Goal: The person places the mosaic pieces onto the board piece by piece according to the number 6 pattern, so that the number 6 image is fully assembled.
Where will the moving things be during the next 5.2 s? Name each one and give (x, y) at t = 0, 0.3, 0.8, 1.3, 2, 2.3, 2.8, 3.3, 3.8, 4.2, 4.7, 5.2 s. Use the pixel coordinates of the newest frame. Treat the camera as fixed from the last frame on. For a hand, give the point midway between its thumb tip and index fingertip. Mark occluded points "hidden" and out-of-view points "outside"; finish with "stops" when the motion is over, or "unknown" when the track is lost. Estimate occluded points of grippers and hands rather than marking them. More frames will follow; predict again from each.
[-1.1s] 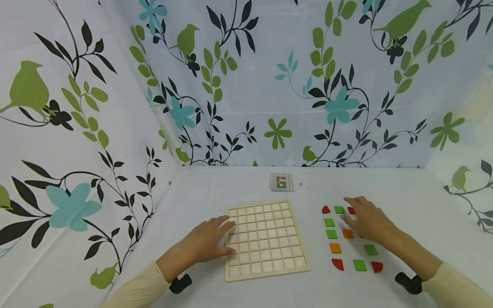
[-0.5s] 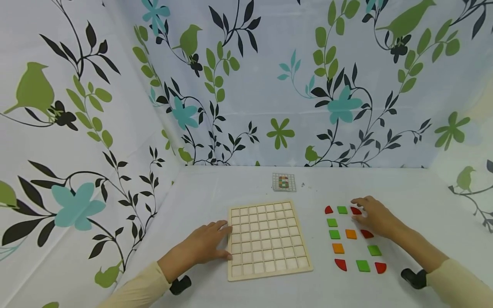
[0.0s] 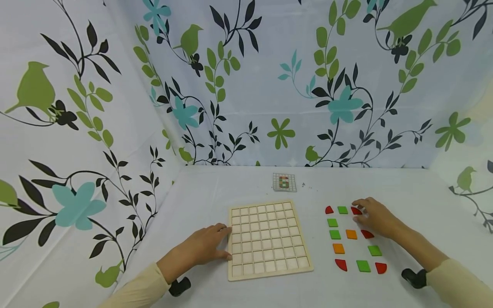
red quarter-circle tile: (356, 211) (356, 210) (356, 210) (344, 203) (305, 204) (296, 205) (281, 209) (272, 214) stops
right hand: (348, 212) (348, 212) (350, 212) (338, 205) (299, 206) (290, 207) (275, 212) (267, 216) (266, 218) (265, 215) (291, 202) (336, 203)

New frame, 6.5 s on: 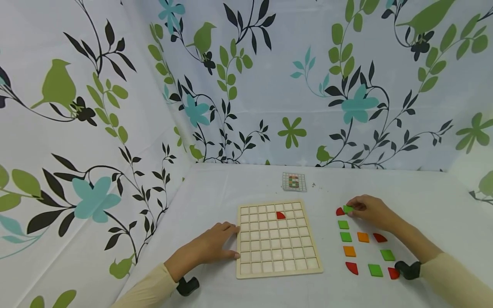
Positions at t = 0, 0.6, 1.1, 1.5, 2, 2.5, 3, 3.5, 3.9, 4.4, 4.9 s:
green square tile: (348, 209) (313, 208) (288, 210) (276, 213) (273, 216) stops
right hand: (342, 210) (309, 208) (283, 211) (271, 213) (268, 216) (266, 217) (265, 218) (297, 199) (332, 200) (335, 211) (335, 212)

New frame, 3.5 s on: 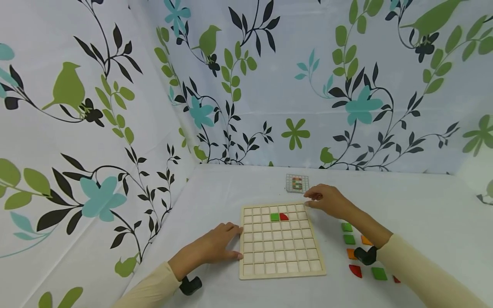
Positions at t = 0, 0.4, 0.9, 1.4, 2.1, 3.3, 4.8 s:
red quarter-circle tile: (343, 214) (343, 214) (344, 214) (344, 213) (318, 208) (268, 215) (266, 218)
right hand: (301, 200) (335, 202) (338, 213) (339, 214) (314, 207) (264, 216) (267, 212)

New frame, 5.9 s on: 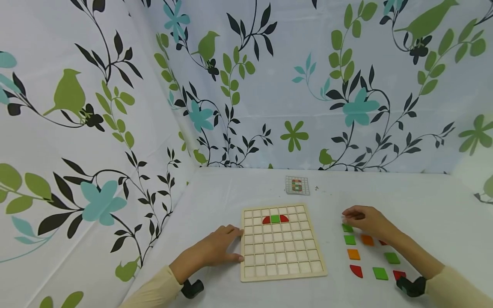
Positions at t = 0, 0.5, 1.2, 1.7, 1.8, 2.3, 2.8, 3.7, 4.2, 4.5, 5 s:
green square tile: (347, 228) (348, 227) (346, 227) (325, 219) (318, 218) (284, 221) (273, 224) (267, 228) stops
right hand: (338, 218) (341, 226) (340, 228) (320, 220) (313, 219) (280, 220) (270, 227) (262, 228) (261, 230) (262, 226) (302, 211)

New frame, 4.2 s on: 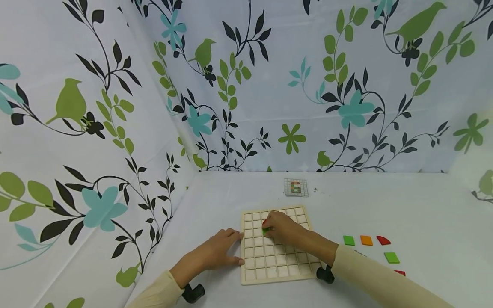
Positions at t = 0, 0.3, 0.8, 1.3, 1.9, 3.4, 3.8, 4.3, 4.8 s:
red quarter-circle tile: (383, 240) (383, 240) (383, 240) (383, 240) (383, 240) (342, 224) (305, 230) (291, 235) (286, 237)
right hand: (260, 233) (261, 229) (300, 213) (350, 216) (373, 234) (335, 227) (298, 233) (285, 238) (280, 239)

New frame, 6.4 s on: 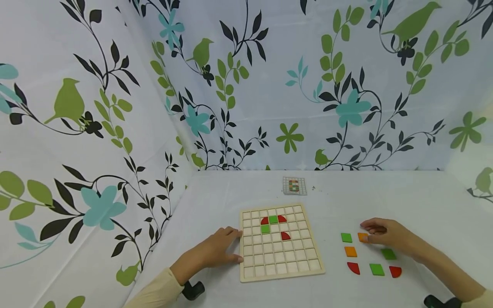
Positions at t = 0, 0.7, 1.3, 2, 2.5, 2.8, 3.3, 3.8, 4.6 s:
orange square tile: (363, 237) (363, 236) (347, 224) (299, 226) (281, 235) (278, 237) stops
right hand: (357, 232) (356, 237) (341, 225) (293, 227) (275, 236) (273, 237) (270, 238) (267, 236) (330, 227)

